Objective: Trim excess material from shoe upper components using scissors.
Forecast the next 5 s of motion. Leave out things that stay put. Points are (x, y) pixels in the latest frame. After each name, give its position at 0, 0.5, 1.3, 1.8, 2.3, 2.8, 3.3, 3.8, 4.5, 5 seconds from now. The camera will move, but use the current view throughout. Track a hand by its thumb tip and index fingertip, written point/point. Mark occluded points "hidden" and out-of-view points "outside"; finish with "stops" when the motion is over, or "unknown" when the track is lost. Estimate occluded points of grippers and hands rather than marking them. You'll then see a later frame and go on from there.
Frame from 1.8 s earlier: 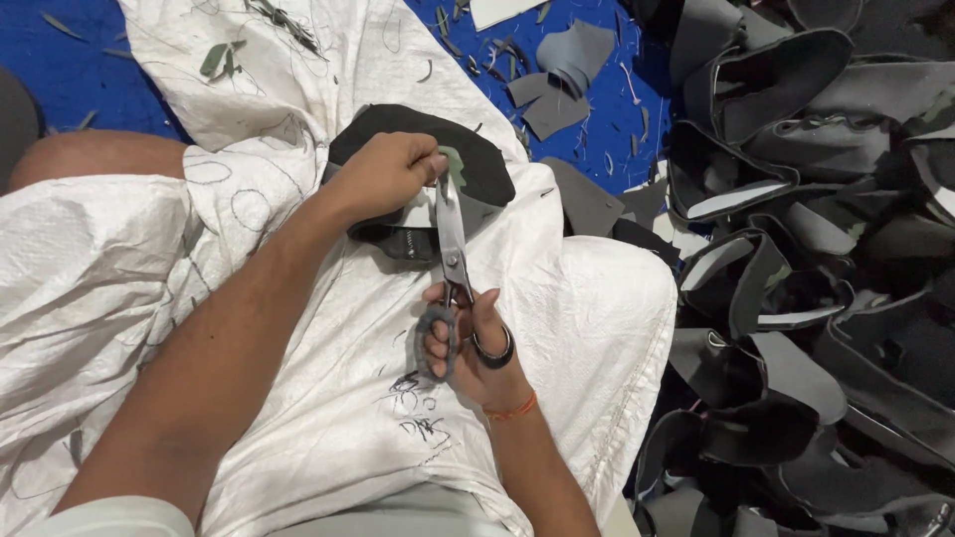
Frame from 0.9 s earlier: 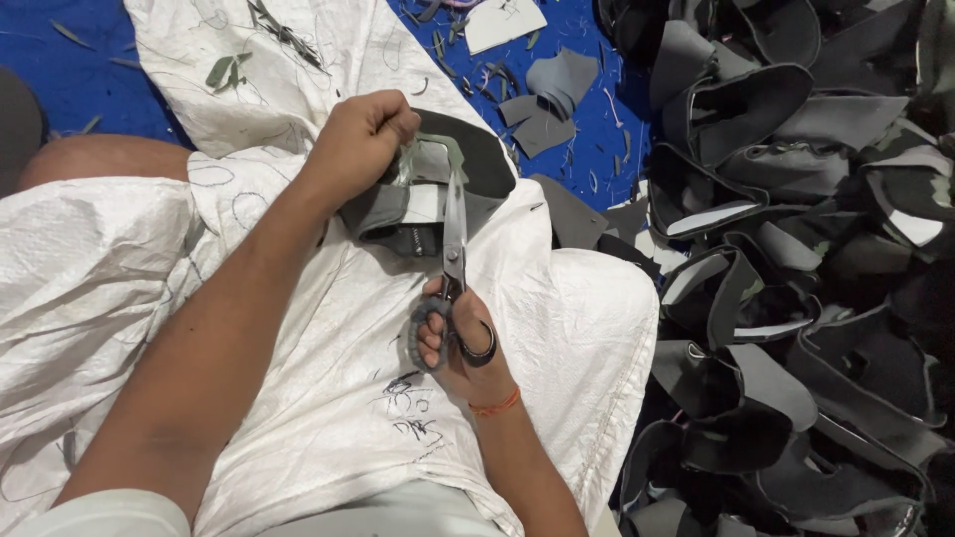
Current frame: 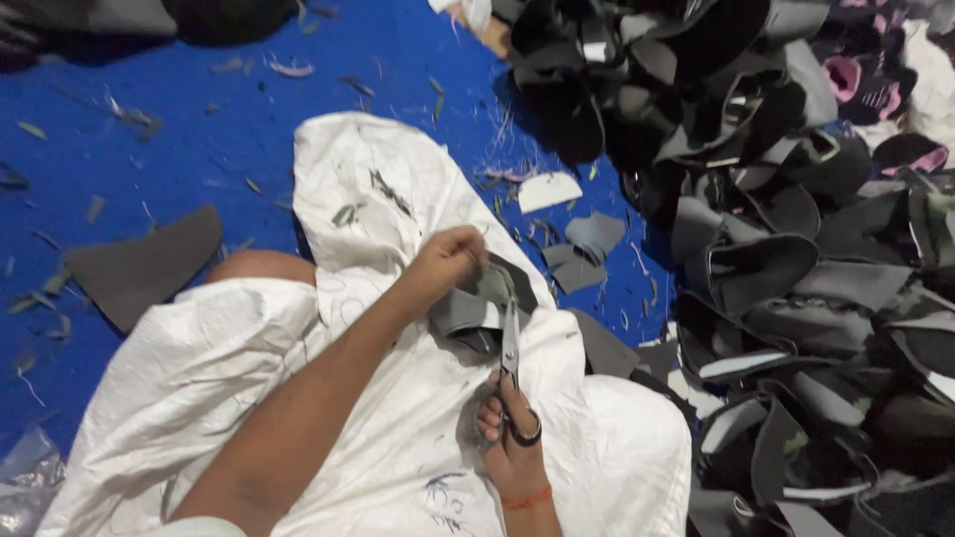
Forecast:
large metal scissors: (509, 365) (577, 334) (598, 311) (616, 314) (607, 317) (516, 321) (485, 426) (485, 406) (495, 383) (577, 319)
black and grey shoe upper: (480, 306) (491, 287) (528, 269) (546, 290) (511, 300) (384, 305) (331, 309) (342, 302) (364, 301) (463, 319)
left hand: (481, 248)/(479, 260) (472, 275)/(437, 244) (506, 301)/(511, 274) (515, 354)/(542, 314) (515, 316)/(529, 287) (481, 282)/(494, 270) (448, 271)/(458, 255) (440, 267)/(452, 250) (452, 264)/(461, 248) (476, 227)/(476, 211)
right hand: (510, 382)/(494, 381) (528, 367)/(548, 333) (543, 328)/(566, 312) (569, 322)/(605, 303) (563, 324)/(588, 310) (496, 364)/(498, 326) (556, 452)/(451, 471) (552, 417)/(477, 456) (515, 427)/(480, 433) (580, 367)/(540, 335)

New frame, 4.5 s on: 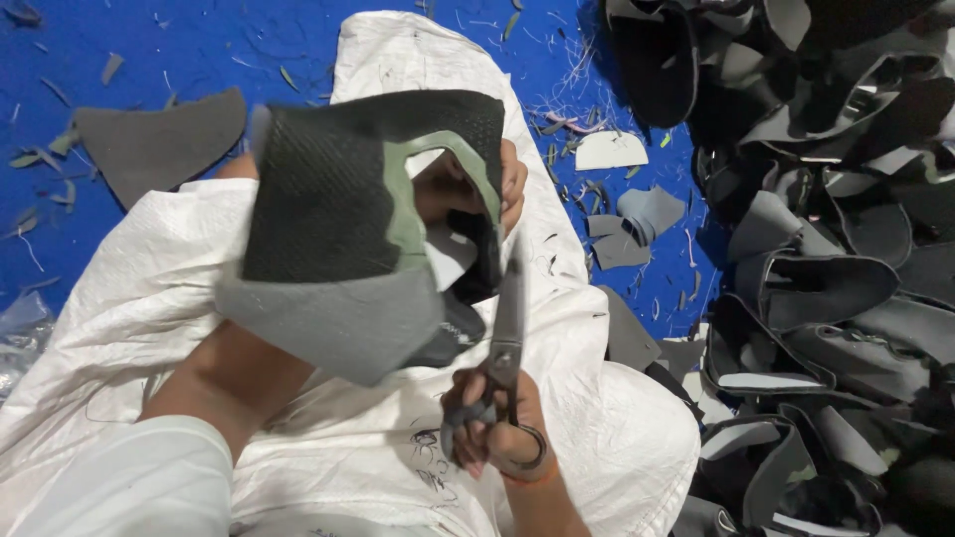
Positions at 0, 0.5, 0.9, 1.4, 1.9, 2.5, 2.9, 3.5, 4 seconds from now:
large metal scissors: (503, 362) (616, 312) (689, 357) (670, 340) (645, 331) (634, 336) (642, 333) (591, 338) (617, 368)
black and grey shoe upper: (373, 231) (501, 282) (597, 267) (565, 284) (544, 294) (542, 294) (539, 294) (506, 291) (495, 319)
left hand: (487, 212)/(502, 195) (527, 174)/(532, 154) (448, 81)/(448, 78) (574, 349)/(574, 334) (565, 305)/(567, 296) (573, 306)/(579, 300) (545, 311)/(544, 294) (521, 305)/(522, 302) (509, 323)/(506, 321)
right hand: (514, 419)/(472, 413) (605, 369)/(568, 319) (622, 355)/(634, 318) (607, 367)/(611, 334) (593, 338)/(602, 308) (570, 337)/(588, 319) (579, 336)/(600, 314) (550, 334)/(570, 313) (566, 368)/(599, 345)

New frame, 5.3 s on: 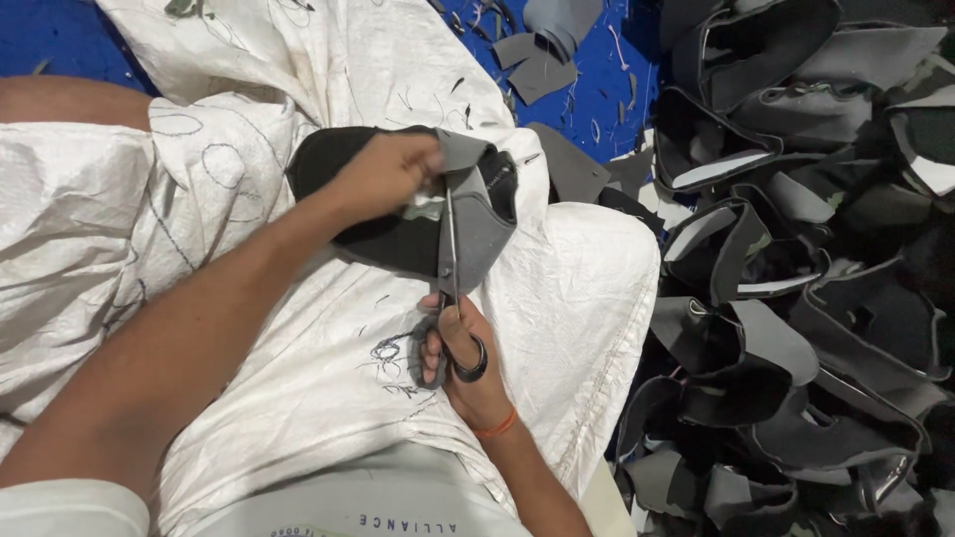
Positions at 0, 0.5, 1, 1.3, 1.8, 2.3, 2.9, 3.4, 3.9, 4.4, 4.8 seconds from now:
large metal scissors: (448, 280) (451, 284) (459, 289) (464, 283) (698, 227) (625, 134) (604, 143) (644, 142) (643, 155) (570, 179) (623, 189)
black and grey shoe upper: (410, 201) (419, 209) (430, 200) (430, 200) (567, 101) (517, 182) (494, 95) (511, 130) (491, 141) (495, 97) (527, 26)
left hand: (439, 160)/(431, 178) (448, 174)/(479, 148) (400, 98)/(411, 99) (266, 23)/(221, 2) (515, 207)/(540, 191) (495, 153)/(504, 125) (489, 169)/(514, 154) (427, 83)/(477, 127) (424, 111)/(469, 109) (413, 119)/(444, 81) (428, 164)/(425, 89)
right hand: (454, 305)/(424, 304) (444, 314)/(420, 312) (476, 320)/(423, 313) (468, 321)/(431, 308) (618, 244)/(665, 188) (592, 158)/(588, 136) (549, 176)/(550, 134) (595, 183)/(599, 135) (576, 176)/(607, 135) (522, 196)/(589, 162) (555, 202)/(585, 168)

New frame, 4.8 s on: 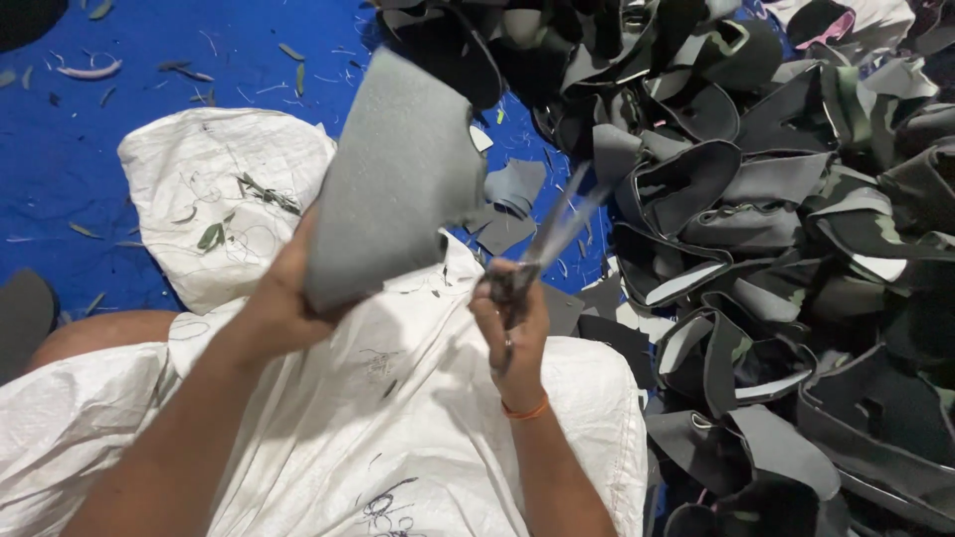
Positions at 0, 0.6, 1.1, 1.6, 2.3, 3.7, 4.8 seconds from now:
large metal scissors: (522, 277) (567, 276) (443, 343) (423, 367) (424, 370) (539, 240) (604, 251)
black and grey shoe upper: (395, 179) (438, 255) (263, 179) (266, 188) (278, 197) (248, 174) hidden
left hand: (358, 291)/(346, 234) (392, 294)/(437, 259) (290, 236)/(301, 186) (305, 251)/(317, 204) (317, 275)/(329, 223) (259, 184)/(246, 155) (497, 144)/(496, 115)
right hand: (465, 301)/(489, 267) (490, 303)/(519, 274) (479, 412)/(402, 356) (488, 406)/(388, 401) (481, 408)/(394, 412) (527, 256)/(517, 242) (577, 257)/(575, 253)

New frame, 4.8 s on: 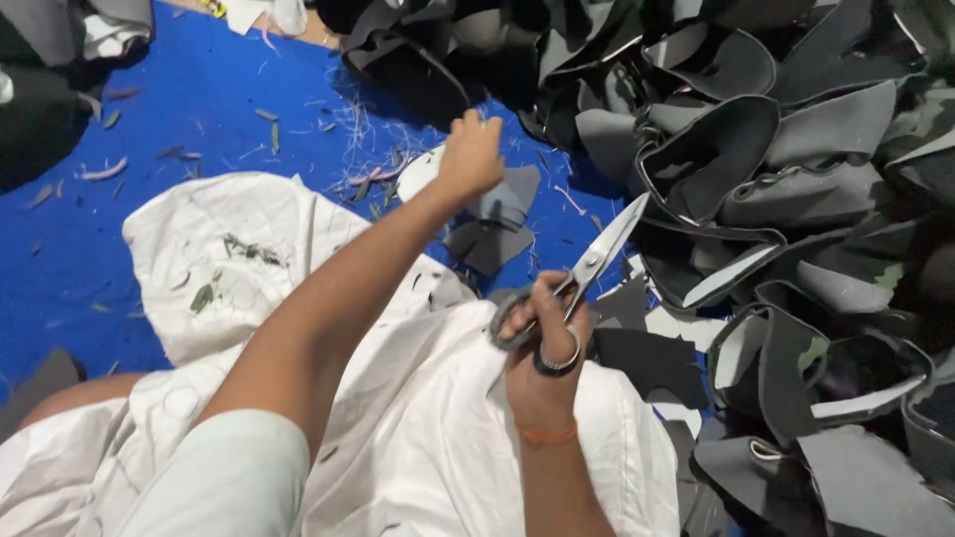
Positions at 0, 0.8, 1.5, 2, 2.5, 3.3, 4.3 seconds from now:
large metal scissors: (582, 274) (558, 249) (528, 274) (459, 268) (476, 278) (475, 291) (508, 277)
black and grey shoe upper: hidden (427, 73) (328, 360) (319, 286) (358, 322) (421, 379) (408, 367)
black and grey shoe upper: hidden hidden (446, 223) (454, 174) (428, 196) (382, 234) (382, 234)
black and grey shoe upper: hidden hidden (372, 85) (359, 55) (324, 75) (280, 100) (280, 100)
left hand: (500, 160)/(494, 130) (459, 76)/(455, 69) (299, 407)/(313, 383) (350, 338)/(354, 308) unknown
right hand: (547, 287)/(549, 281) (518, 261)/(515, 260) (490, 281)/(504, 268) (425, 305)/(444, 281) (431, 302)/(450, 270) (443, 328)/(450, 298) (476, 312)/(486, 273)

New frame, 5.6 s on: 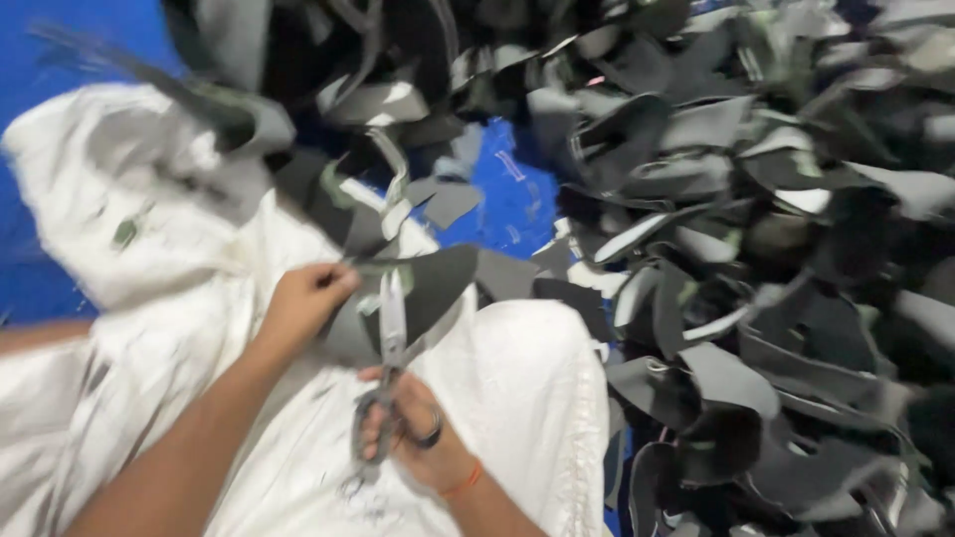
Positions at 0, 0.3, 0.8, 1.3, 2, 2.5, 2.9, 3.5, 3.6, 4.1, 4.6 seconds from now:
large metal scissors: (391, 358) (365, 367) (362, 360) (392, 346) (387, 342) (368, 345) (364, 338) (378, 343) (373, 341) (365, 343) (365, 348)
black and grey shoe upper: (400, 298) (381, 280) (378, 277) (383, 302) (392, 314) (382, 301) (381, 302) (374, 298) (377, 298) (378, 297) (365, 303)
left hand: (353, 278)/(351, 281) (330, 266)/(325, 264) (321, 263)/(318, 266) (329, 292)/(326, 284) (354, 307)/(352, 301) (322, 239)/(320, 245) (327, 240)/(325, 245) (294, 242)/(307, 223) (304, 272)/(326, 260) (305, 274)/(309, 265) (218, 199)/(209, 188)
right hand: (407, 374)/(365, 378) (413, 380)/(342, 403) (406, 373)/(340, 395) (394, 366)/(376, 368) (390, 360)/(364, 344) (387, 366)/(348, 354) (404, 347)/(343, 361) (396, 357)/(363, 362) (387, 358)/(355, 364) (396, 358)/(341, 371) (395, 357)/(343, 378)

